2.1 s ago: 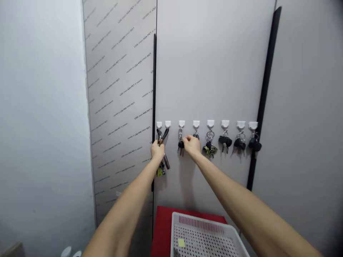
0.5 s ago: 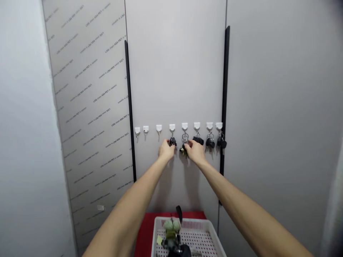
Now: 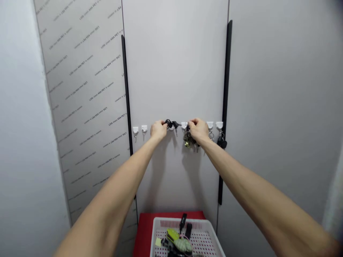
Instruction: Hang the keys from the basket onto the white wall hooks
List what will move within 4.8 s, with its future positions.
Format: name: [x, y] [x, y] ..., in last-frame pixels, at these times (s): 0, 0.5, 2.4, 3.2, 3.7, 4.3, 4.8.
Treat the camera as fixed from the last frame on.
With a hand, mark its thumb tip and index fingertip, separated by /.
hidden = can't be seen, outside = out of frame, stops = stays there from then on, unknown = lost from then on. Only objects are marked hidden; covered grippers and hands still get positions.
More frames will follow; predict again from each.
small bunch of dark keys: [172, 125] [173, 129] [172, 140] [172, 138] [177, 133] [175, 133] [181, 136]
key bunch with brass padlock charms: [188, 138] [185, 135] [182, 145] [189, 141] [189, 141] [188, 140] [189, 132]
left hand: [167, 125]/[168, 127] [169, 123]/[170, 125] [168, 138]/[169, 137] [174, 132]/[174, 137] [173, 127]/[168, 129] [172, 131]/[173, 127] [180, 132]/[172, 125]
right hand: [190, 122]/[188, 124] [188, 118]/[186, 120] [185, 138]/[188, 140] [186, 129]/[187, 130] unknown

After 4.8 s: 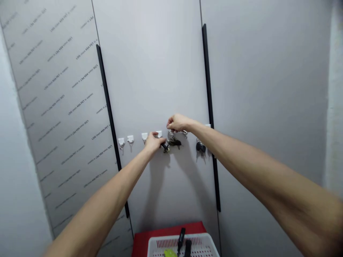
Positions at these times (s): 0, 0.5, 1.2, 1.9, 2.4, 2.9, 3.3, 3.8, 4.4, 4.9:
small bunch of dark keys: [165, 146] [163, 145] [160, 144] [154, 146] [169, 217] hidden hidden hidden hidden hidden
key bunch with brass padlock charms: [174, 141] [174, 146] [176, 137] [168, 154] [171, 153] [175, 154] [172, 150] [163, 134] [175, 233] hidden
left hand: [166, 140]/[159, 133] [176, 140]/[174, 141] [162, 142]/[158, 134] [160, 138]/[159, 138] [167, 209]/[174, 205] [170, 149]/[170, 144] [176, 145]/[174, 146] [164, 124]/[163, 126] [170, 214]/[172, 222] [179, 226]/[181, 221]
right hand: [170, 130]/[168, 131] [170, 132]/[168, 134] [174, 129]/[174, 132] [162, 142]/[157, 140] [173, 145]/[176, 142] [174, 141]/[175, 145] [177, 138]/[172, 134] [176, 138]/[171, 136] [186, 143]/[188, 140] [202, 143]/[205, 139]

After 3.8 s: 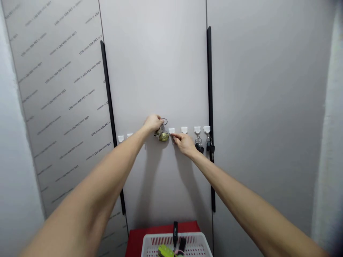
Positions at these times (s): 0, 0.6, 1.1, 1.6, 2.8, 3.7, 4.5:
key bunch with brass padlock charms: [162, 133] [170, 231] hidden hidden hidden hidden hidden
black keys on silver rings: [199, 146] [197, 148] [197, 148] [202, 140] hidden hidden hidden
black keys with oval fob: [210, 147] [210, 147] [210, 144] [210, 142] [216, 142] [216, 131] [207, 213]
left hand: [165, 124]/[163, 126] [166, 212]/[168, 219] [174, 223]/[177, 219] [204, 140]/[205, 140] [168, 253]/[177, 255] unknown
right hand: [175, 138]/[170, 135] [184, 143]/[186, 140] [200, 144]/[204, 140] [213, 135]/[211, 134] [225, 132]/[219, 130] [219, 134]/[217, 135] [207, 217]/[203, 218]

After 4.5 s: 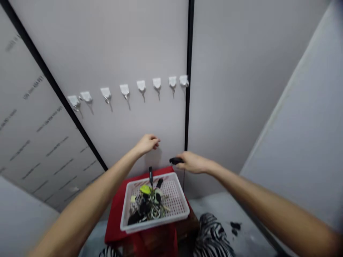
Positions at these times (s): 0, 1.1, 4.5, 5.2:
right hand: [176, 164]/[173, 165] [232, 222]/[233, 223] [145, 156]/[148, 173] [119, 107]/[120, 143]

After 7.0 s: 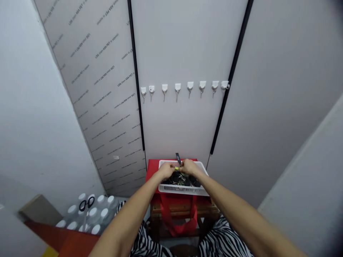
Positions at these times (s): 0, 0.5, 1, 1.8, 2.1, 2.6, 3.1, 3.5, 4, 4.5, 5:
keychain with black strap and lime-green tag: [177, 168] [177, 168] [177, 168] [177, 168] [177, 168] [177, 168] [177, 168] [177, 168] [177, 168] [175, 165] [172, 160]
key bunch with brass padlock charms: hidden [179, 163] [178, 160] [168, 154] [167, 140] [146, 110] [146, 108] [144, 111] stops
left hand: [174, 170]/[175, 172] [179, 169]/[182, 166] [181, 162]/[179, 165] [167, 141]/[167, 141] [162, 135]/[163, 132] [143, 106]/[143, 103] [144, 107]/[143, 102] [153, 135]/[156, 131] [171, 169]/[174, 165] [173, 162]/[175, 159] [173, 155]/[173, 156]
right hand: [178, 170]/[183, 170] [177, 150]/[178, 151] [177, 151]/[179, 152] [168, 149]/[169, 152] [166, 131]/[167, 133] [142, 98]/[143, 99] [143, 99]/[142, 100] [164, 134]/[165, 134] [182, 168]/[184, 171] [177, 159]/[178, 164] [177, 148]/[175, 151]

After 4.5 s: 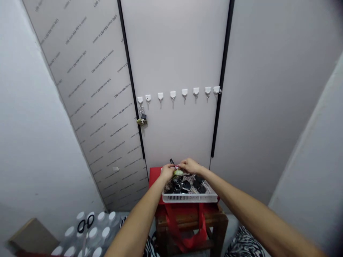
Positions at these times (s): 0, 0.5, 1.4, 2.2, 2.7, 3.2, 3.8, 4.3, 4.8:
keychain with black strap and lime-green tag: [177, 171] [174, 167] [170, 162] [148, 139] [148, 126] [154, 135] stops
left hand: [175, 169]/[176, 166] [174, 162]/[174, 163] [165, 155]/[165, 158] [148, 120]/[150, 125] [146, 105]/[148, 106] unknown
right hand: [179, 166]/[180, 171] [178, 154]/[176, 158] [179, 153]/[175, 154] [144, 115]/[148, 111] unknown

